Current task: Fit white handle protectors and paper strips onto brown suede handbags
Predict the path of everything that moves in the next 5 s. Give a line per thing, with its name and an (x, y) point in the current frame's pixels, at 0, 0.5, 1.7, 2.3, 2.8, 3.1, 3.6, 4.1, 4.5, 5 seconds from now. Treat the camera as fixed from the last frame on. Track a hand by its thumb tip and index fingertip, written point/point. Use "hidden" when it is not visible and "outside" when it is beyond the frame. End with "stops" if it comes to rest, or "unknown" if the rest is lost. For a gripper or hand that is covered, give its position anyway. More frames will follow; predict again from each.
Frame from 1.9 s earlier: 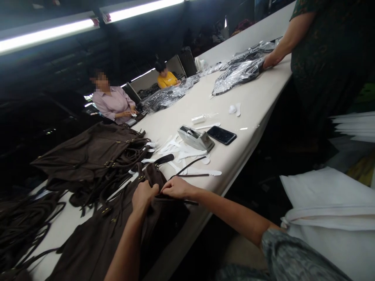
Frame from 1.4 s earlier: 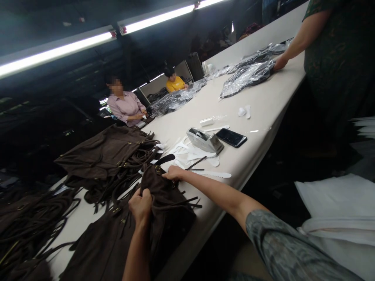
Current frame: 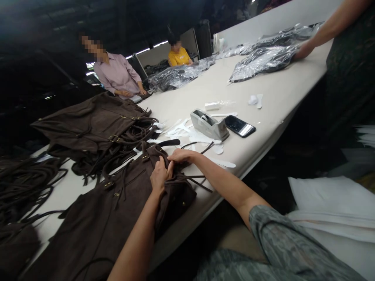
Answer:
brown suede handbag: (114, 219) (113, 222) (125, 201) (127, 198) (124, 200) (124, 202) (124, 214) (115, 222) (122, 224) (115, 236)
left hand: (171, 162)/(162, 156) (160, 161)/(158, 156) (168, 157)/(159, 159) (163, 153)/(155, 156) (162, 153)/(154, 156) (161, 153)/(156, 156) (168, 180)/(162, 170) (170, 211)/(175, 198) (177, 209)/(180, 203) (182, 224)/(177, 208)
right hand: (167, 159)/(174, 164) (175, 173)/(174, 162) (184, 186)/(185, 193) (186, 196)/(178, 185) (158, 190)/(165, 185) (158, 195)/(161, 176) (165, 189)/(163, 173) (159, 179)/(163, 164) (157, 181)/(162, 167) (114, 202)/(112, 181)

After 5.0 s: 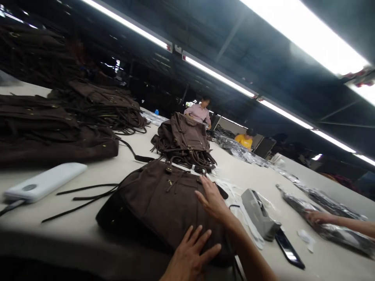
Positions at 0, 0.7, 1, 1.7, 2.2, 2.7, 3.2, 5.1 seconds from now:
brown suede handbag: (165, 211) (177, 213) (173, 216) (171, 214) (171, 215) (171, 215) (171, 214) (173, 214)
left hand: (199, 269)/(220, 247) (131, 195)/(130, 197) (123, 196)/(121, 202) (118, 211)/(122, 223) (109, 214)/(111, 202) unknown
right hand: (195, 193)/(198, 179) (153, 173)/(143, 174) (154, 172)/(145, 174) (140, 180)/(140, 184) (141, 177)/(143, 179) (147, 176)/(148, 173) (149, 174)/(150, 176) (143, 197)/(139, 182)

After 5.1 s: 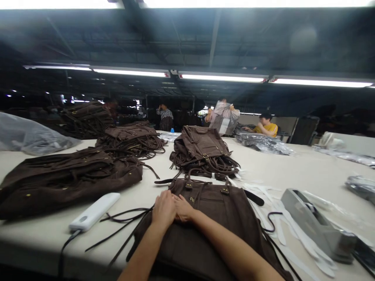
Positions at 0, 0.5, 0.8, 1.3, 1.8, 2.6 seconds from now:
brown suede handbag: (199, 230) (198, 229) (202, 231) (205, 229) (199, 221) (195, 221)
left hand: (171, 201)/(172, 194) (173, 211)/(171, 199) (175, 211)/(169, 199) (175, 208)/(169, 198) (197, 217)/(196, 208) (208, 265)/(213, 233)
right hand: (167, 216)/(162, 201) (208, 203)/(208, 193) (246, 231)/(247, 212) (257, 245)/(256, 231) (254, 231)/(253, 226) (247, 230)/(249, 218)

